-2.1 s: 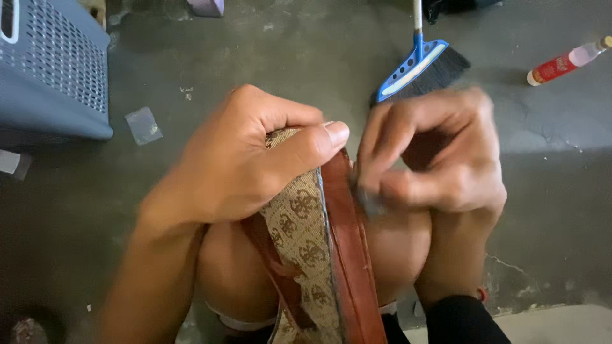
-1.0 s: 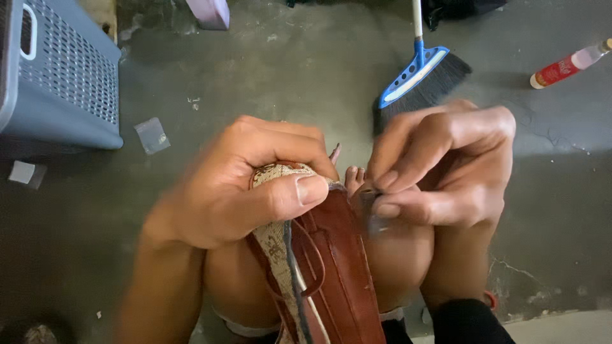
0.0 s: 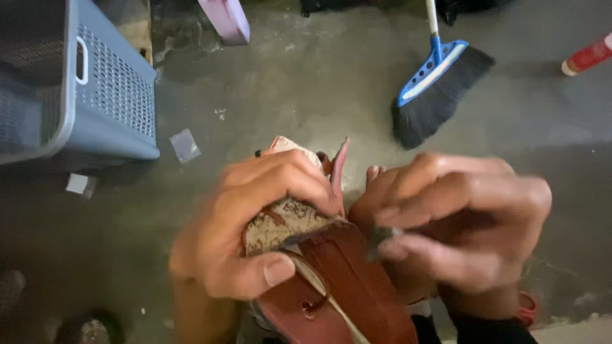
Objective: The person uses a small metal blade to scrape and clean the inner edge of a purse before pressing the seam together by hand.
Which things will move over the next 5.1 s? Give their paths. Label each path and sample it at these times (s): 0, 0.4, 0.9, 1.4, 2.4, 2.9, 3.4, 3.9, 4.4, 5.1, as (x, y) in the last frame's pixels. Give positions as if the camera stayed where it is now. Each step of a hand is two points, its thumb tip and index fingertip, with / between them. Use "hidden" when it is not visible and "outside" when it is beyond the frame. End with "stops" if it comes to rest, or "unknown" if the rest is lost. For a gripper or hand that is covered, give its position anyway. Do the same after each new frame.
beige patterned purse with red-brown trim: (314, 253) (315, 266) (310, 267) (306, 264) (298, 259) (295, 260) (278, 259) (294, 224) (295, 207) (292, 199)
small flat gray blade: (381, 241) (336, 241) (311, 246) (407, 187) (358, 300) (357, 297) (309, 287) (311, 239) (309, 214) (303, 211)
left hand: (288, 262)/(332, 213) (292, 294)/(325, 232) (292, 284)/(316, 228) outside/(330, 212) outside/(314, 239) outside/(311, 240) outside/(324, 239) (324, 288)/(322, 188) (314, 228)/(314, 164) (287, 227)/(306, 163)
right hand: (379, 251)/(386, 217) (343, 247)/(359, 227) (322, 234)/(334, 227) (432, 183)/(444, 167) (379, 277)/(339, 280) (361, 287)/(361, 280) (304, 283)/(338, 274) (327, 238)/(316, 235) (335, 223)/(309, 223) (414, 163)/(421, 144)

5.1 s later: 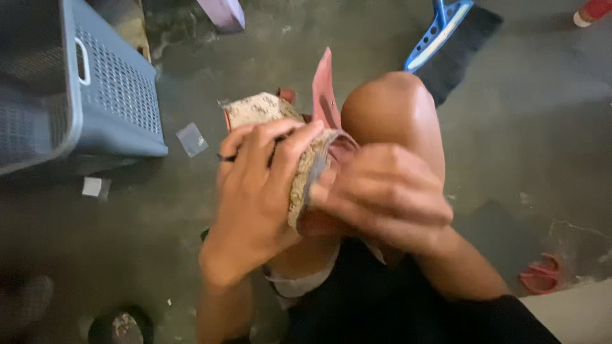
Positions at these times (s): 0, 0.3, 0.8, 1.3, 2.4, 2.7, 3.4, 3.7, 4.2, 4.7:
beige patterned purse with red-brown trim: (304, 164) (306, 168) (308, 168) (310, 168) (311, 163) (316, 170) (317, 167) stops
small flat gray blade: (316, 177) (331, 149) (310, 197) (322, 162) (332, 156) (391, 127) (350, 137) (340, 150) stops
left hand: (301, 194)/(315, 124) (323, 187)/(315, 126) (298, 205)/(312, 125) (338, 195)/(312, 124) (335, 185)/(315, 119) (340, 196)/(319, 127) (331, 188)/(320, 122) (335, 189)/(324, 125) (339, 194)/(324, 120) (340, 200)/(324, 121)
right hand: (426, 111)/(431, 94) (361, 170)/(332, 159) (350, 120)/(352, 112) (311, 93)/(297, 91) (364, 174)/(337, 166) (397, 126)/(399, 135) (364, 142)/(349, 147) (365, 151)/(343, 164) (357, 168)/(337, 166) (358, 167)/(332, 167)

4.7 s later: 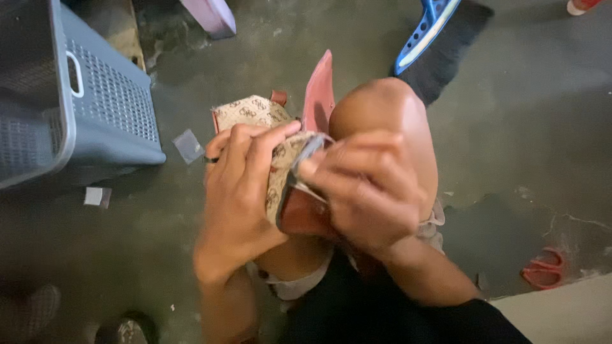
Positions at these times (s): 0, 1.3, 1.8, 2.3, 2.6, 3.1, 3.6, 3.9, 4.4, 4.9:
beige patterned purse with red-brown trim: (289, 168) (289, 163) (289, 166) (294, 174) (290, 166) (289, 172) (283, 167) (284, 163) (283, 171) (281, 159)
small flat gray blade: (308, 157) (302, 157) (310, 137) (296, 186) (306, 138) (294, 178) (284, 184) (299, 148) (292, 183) (282, 157)
left hand: (317, 203)/(297, 125) (317, 197)/(298, 119) (316, 190)/(299, 123) (312, 203)/(304, 135) (308, 191)/(297, 125) (300, 205)/(298, 131) (294, 210)/(296, 129) (303, 199)/(293, 119) (294, 212)/(293, 124) (297, 210)/(293, 120)
right hand: (325, 171)/(302, 171) (269, 172)/(275, 138) (344, 139)/(306, 154) (332, 143)/(303, 150) (338, 147)/(301, 158) (314, 142)/(300, 134) (337, 148)/(304, 137) (328, 157)/(299, 158) (314, 145)/(325, 151) (333, 182)/(320, 189)

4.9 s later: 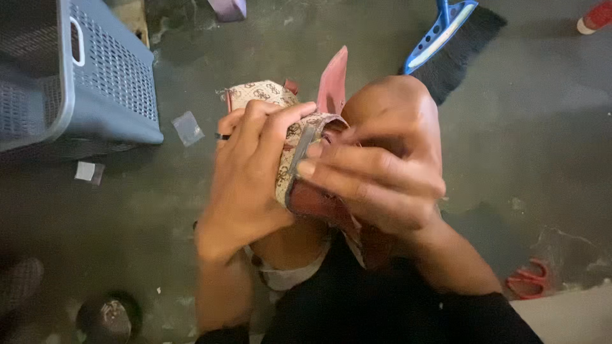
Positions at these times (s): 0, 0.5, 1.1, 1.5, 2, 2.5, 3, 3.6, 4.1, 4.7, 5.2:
beige patterned purse with red-brown trim: (298, 151) (300, 162) (300, 155) (299, 153) (298, 162) (296, 163) (298, 156) (296, 166) (305, 172) (297, 178) (300, 176)
small flat gray blade: (303, 148) (297, 187) (309, 144) (319, 136) (351, 155) (315, 160) (306, 161) (350, 169) (337, 207) (331, 215) (333, 218)
left hand: (309, 204)/(315, 114) (319, 191)/(314, 115) (320, 199)/(316, 115) (330, 203)/(314, 115) (328, 195)/(310, 117) (328, 200)/(310, 116) (324, 197)/(313, 115) (328, 196)/(305, 118) (346, 207)/(328, 130) (314, 185)/(333, 142) (339, 214)/(333, 142)
right hand: (352, 177)/(337, 184) (300, 165)/(291, 153) (329, 198)/(312, 203) (375, 143)/(355, 149) (358, 161)/(354, 172) (341, 132)/(321, 135) (321, 167)/(308, 169) (359, 169)/(371, 138) (347, 217)/(350, 173) (338, 216)/(346, 214) (342, 228)/(351, 198)

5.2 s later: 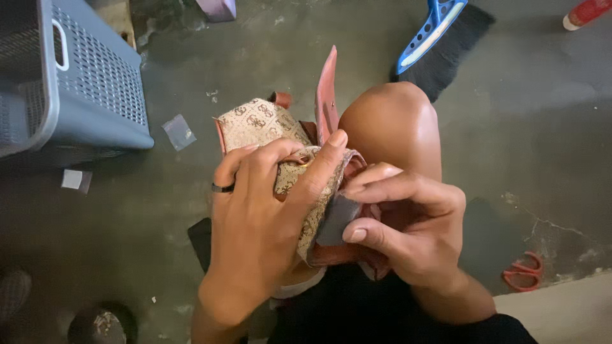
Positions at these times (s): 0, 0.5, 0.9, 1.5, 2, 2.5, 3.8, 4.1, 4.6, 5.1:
small flat gray blade: (338, 220) (362, 224) (357, 218) (342, 227) (340, 213) (343, 204) (344, 196) (336, 213) (342, 198) (357, 201)
left hand: (343, 215)/(337, 141) (330, 198)/(337, 142) (358, 206)/(342, 145) (361, 204)/(341, 147) (324, 187)/(347, 141) (323, 184)/(352, 141) (311, 170)/(351, 140) (315, 177)/(349, 141) (310, 167)/(350, 141) (306, 165)/(348, 141)
right hand: (348, 230)/(356, 198) (375, 223)/(382, 202) (366, 213)/(383, 197) (350, 214)/(371, 212) (349, 196)/(379, 207) (352, 188)/(383, 201) (353, 184)/(383, 193) (350, 192)/(378, 199) (351, 186)/(379, 193) (368, 187)/(392, 192)

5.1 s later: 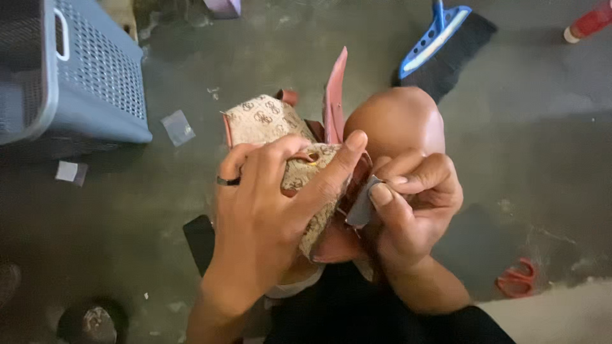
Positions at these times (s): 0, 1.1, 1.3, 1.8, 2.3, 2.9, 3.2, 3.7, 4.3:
small flat gray blade: (363, 203) (342, 217) (343, 220) (339, 220) (339, 213) (345, 213) (344, 215) (416, 186) (336, 209)
left hand: (314, 165)/(358, 142) (306, 172)/(352, 136) (330, 182)/(354, 139) (305, 172)/(352, 138) (330, 191)/(350, 138) (332, 189)/(354, 142) (371, 246)/(349, 139) (321, 192)/(341, 135) (336, 187)/(339, 132)
right hand: (375, 188)/(399, 195) (365, 189)/(390, 199) (357, 192)/(391, 205) (361, 190)/(390, 203) (362, 185)/(390, 195) (360, 187)/(388, 200) (363, 175)/(396, 199) (430, 187)/(448, 166) (336, 226)/(346, 229)

